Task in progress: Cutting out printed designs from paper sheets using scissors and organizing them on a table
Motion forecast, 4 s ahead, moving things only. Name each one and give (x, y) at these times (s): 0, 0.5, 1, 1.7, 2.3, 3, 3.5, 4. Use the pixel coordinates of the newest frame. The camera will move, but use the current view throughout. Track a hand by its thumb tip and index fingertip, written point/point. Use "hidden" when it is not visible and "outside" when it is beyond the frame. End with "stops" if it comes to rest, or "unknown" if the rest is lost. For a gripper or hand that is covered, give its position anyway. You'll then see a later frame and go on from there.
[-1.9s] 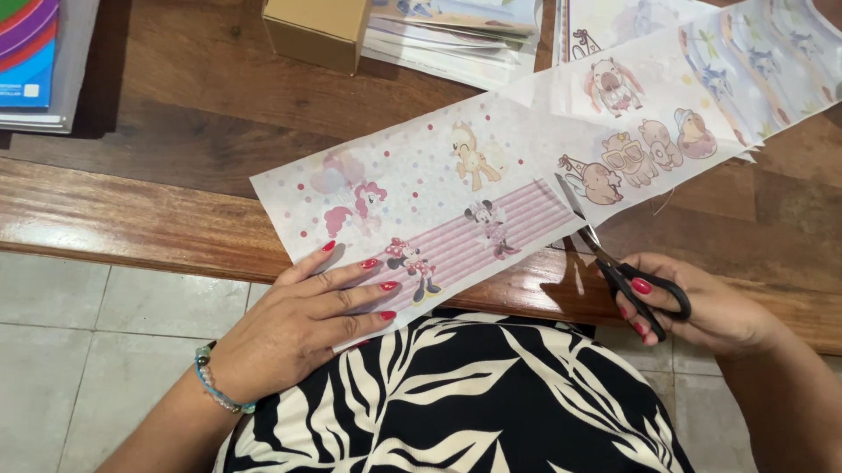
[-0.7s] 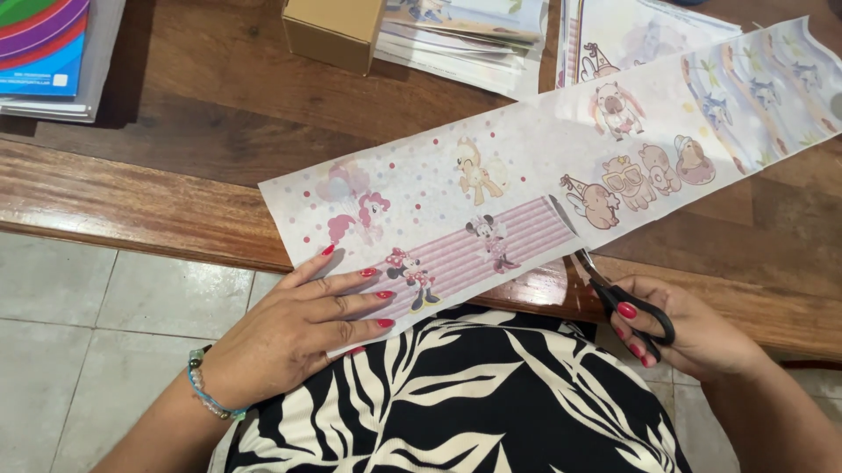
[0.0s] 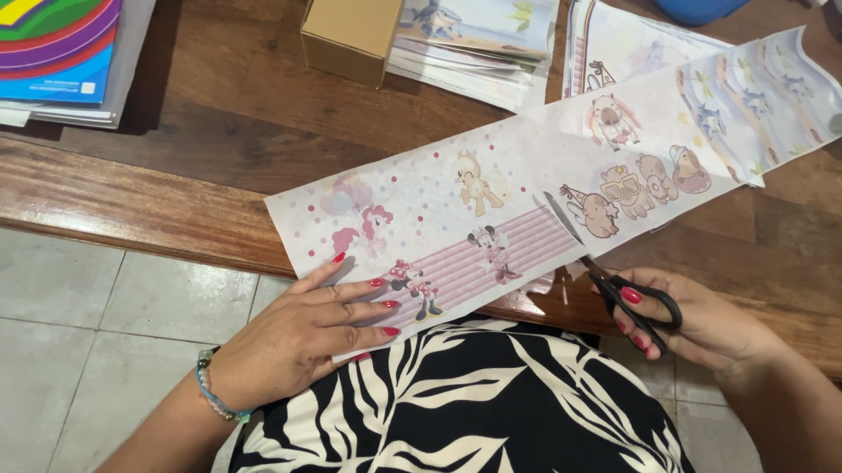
black-handled scissors: (601, 276) (598, 269) (597, 270) (592, 264) (588, 263) (497, 283) (416, 312) (443, 340)
long cartoon-printed paper sheet: (553, 171) (552, 168) (550, 167) (548, 164) (545, 163) (440, 203) (331, 248) (334, 252)
left hand: (364, 353)/(392, 338) (361, 353)/(391, 339) (360, 357)/(390, 342) (348, 359)/(385, 348) (343, 371)/(383, 361) (147, 453)/(211, 442) outside outside
right hand: (624, 297)/(609, 298) (614, 288)/(602, 287) (617, 285)/(599, 285) (603, 278)/(591, 262) (596, 264)/(579, 250) (503, 298)/(488, 272) (416, 329)/(418, 297) (410, 334)/(412, 302)

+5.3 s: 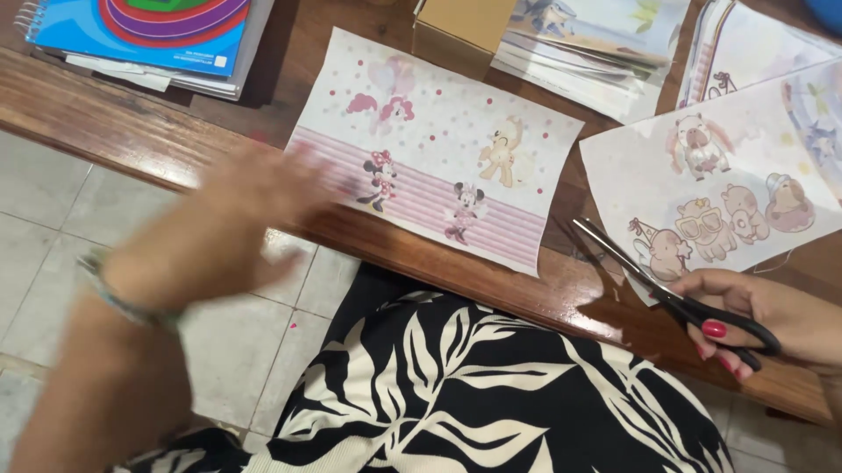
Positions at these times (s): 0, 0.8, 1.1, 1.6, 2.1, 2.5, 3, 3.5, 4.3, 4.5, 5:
black-handled scissors: (671, 301) (649, 292) (639, 278) (636, 283) (618, 270) (612, 266) (614, 266) (616, 265) (600, 253) (597, 252) (588, 244)
left hand: (311, 254)/(364, 197) (486, 270)/(503, 255) (490, 263)/(502, 253) (493, 263)/(503, 255) (490, 271)/(499, 262) (483, 290)/(496, 264) (465, 289)/(489, 276) (464, 293)/(487, 276) (455, 288)/(483, 278) stops
right hand: (696, 327)/(663, 304) (683, 312)/(646, 302) (668, 300)/(647, 291) (662, 304)/(638, 296) (638, 300)/(616, 279) (640, 302)/(613, 274) (646, 300)/(616, 276) (642, 297)/(617, 278) (618, 283)/(600, 267) (614, 281)/(596, 266) (608, 274)/(592, 258)

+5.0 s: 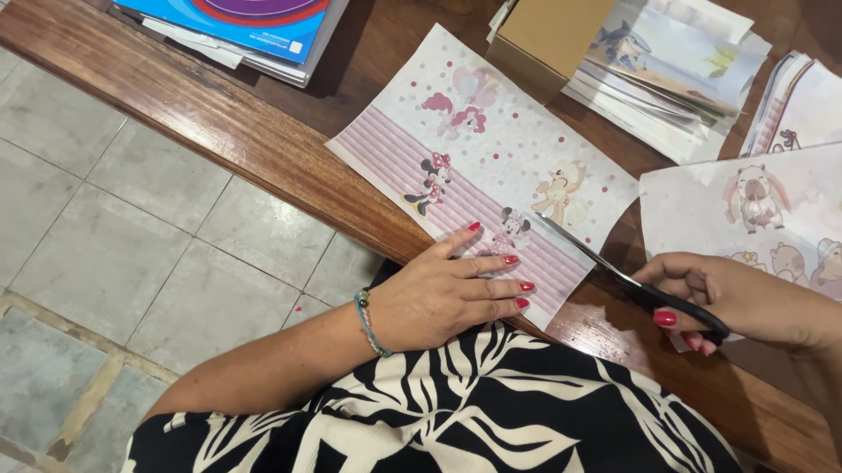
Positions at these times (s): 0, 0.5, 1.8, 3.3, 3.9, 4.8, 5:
black-handled scissors: (631, 284) (618, 273) (593, 250) (553, 215) (541, 207) (524, 192) (514, 186)
left hand: (493, 312)/(525, 306) (488, 311)/(519, 309) (464, 317)/(461, 238) (454, 304)/(454, 243) stops
right hand: (650, 318)/(633, 298) (640, 313)/(621, 285) (607, 279)/(595, 253) (566, 247)/(557, 226) (559, 240)/(547, 215) (538, 224)/(531, 202) (528, 215)/(522, 195)

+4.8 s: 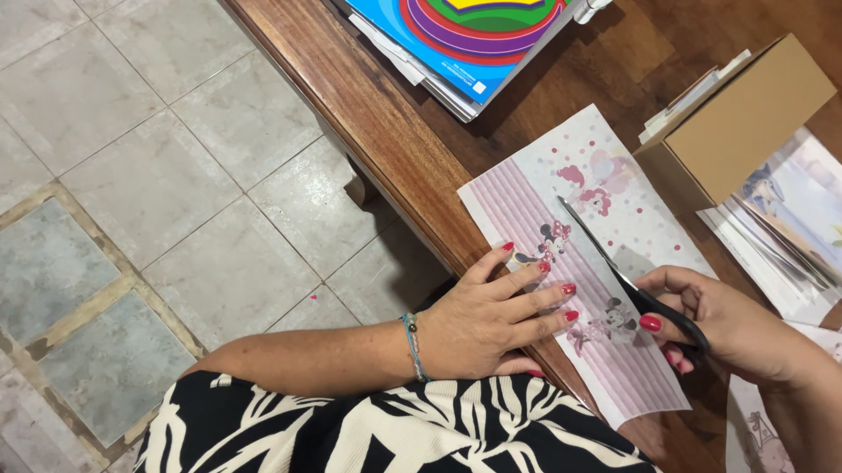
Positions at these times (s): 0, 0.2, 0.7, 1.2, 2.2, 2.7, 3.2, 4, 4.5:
black-handled scissors: (629, 286) (622, 278) (615, 270) (604, 256) (696, 282) hidden hidden hidden hidden
pink striped Minnie Mouse paper strip: (576, 279) (573, 278) (571, 274) (571, 278) (585, 294) (586, 268) (595, 265) (600, 246) (544, 291)
left hand: (543, 374)/(567, 319) (541, 373)/(565, 319) (540, 374)/(565, 319) (541, 374)/(567, 319) (555, 363)/(577, 313) (515, 201)/(508, 149) (530, 202)/(523, 137) (499, 193)/(501, 187) (471, 172)/(488, 172)
right hand: (638, 323)/(630, 297) (631, 312)/(624, 287) (619, 305)/(613, 280) (607, 285)/(606, 264) (673, 331)/(674, 266) unknown

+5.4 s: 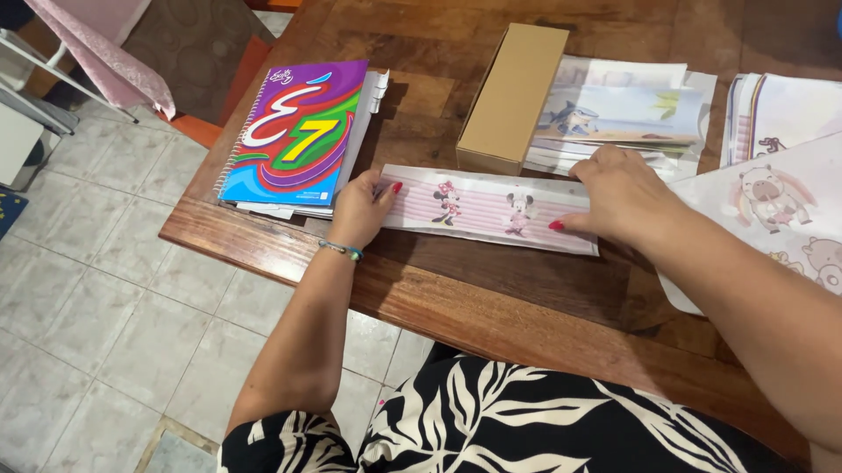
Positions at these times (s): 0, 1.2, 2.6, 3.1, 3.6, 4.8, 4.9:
pink striped Minnie Mouse paper strip: (484, 210) (668, 65) (635, 123) (593, 141) (598, 102) (606, 109) (605, 109)
polka-dot pony paper strip: (484, 179) (670, 30) hidden hidden hidden hidden hidden
brown cardboard box: (513, 95) (513, 95) (690, 65) (596, 47) (540, 64) (515, 83) (516, 83)
left hand: (399, 189)/(389, 185) (494, 134)/(461, 85) (632, 112)/(653, 50) (588, 100)/(580, 39) (526, 121)/(511, 60) (527, 142)/(526, 102) (527, 144)/(527, 104)
right hand: (562, 224)/(578, 180) (762, 88)/(786, 100) (682, 122)/(674, 106) (635, 144)/(628, 122) (685, 88)/(695, 88) (680, 109)/(710, 78) (680, 113)/(718, 69)

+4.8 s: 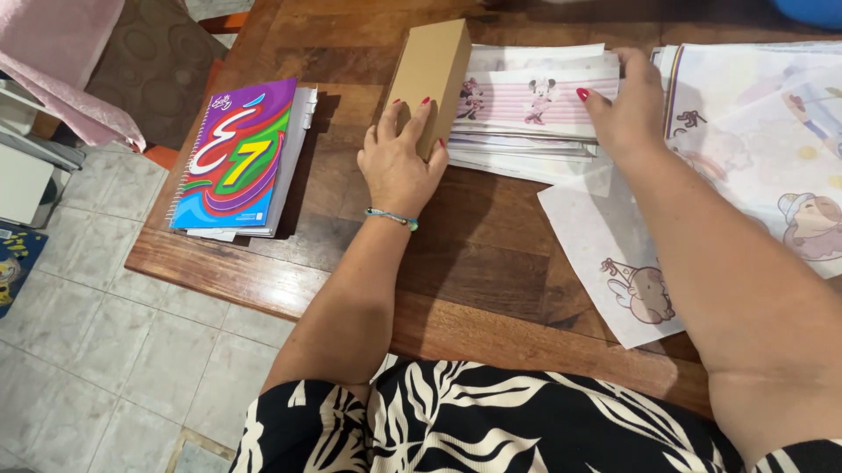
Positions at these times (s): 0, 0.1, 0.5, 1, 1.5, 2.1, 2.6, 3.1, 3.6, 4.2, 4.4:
brown cardboard box: (428, 85) (429, 86) (428, 95) (420, 104) stops
bunch of cartoon-printed paper strips: hidden hidden (607, 9) (607, 9) (567, 12) (576, 10) (585, 218) (580, 212) (585, 205) (572, 200) (567, 206)
left hand: (437, 145)/(429, 106) (438, 147)/(430, 108) (446, 158)/(424, 113) (528, 214)/(534, 182) (521, 214)/(523, 191) (488, 163)/(508, 154) (483, 160)/(498, 166) (502, 184)/(510, 183) (510, 209)/(512, 189) (498, 204)/(503, 197) (487, 196)/(492, 197)
right hand: (591, 93)/(615, 59) (590, 97)/(619, 50) (581, 112)/(600, 87) (613, 78)/(620, 44) (558, 48)/(587, 25) (616, 30)/(627, 47) (593, 258)/(583, 244) (609, 252)/(585, 238) (605, 241)/(577, 229) (604, 233)/(597, 199) (669, 194)/(758, 99)

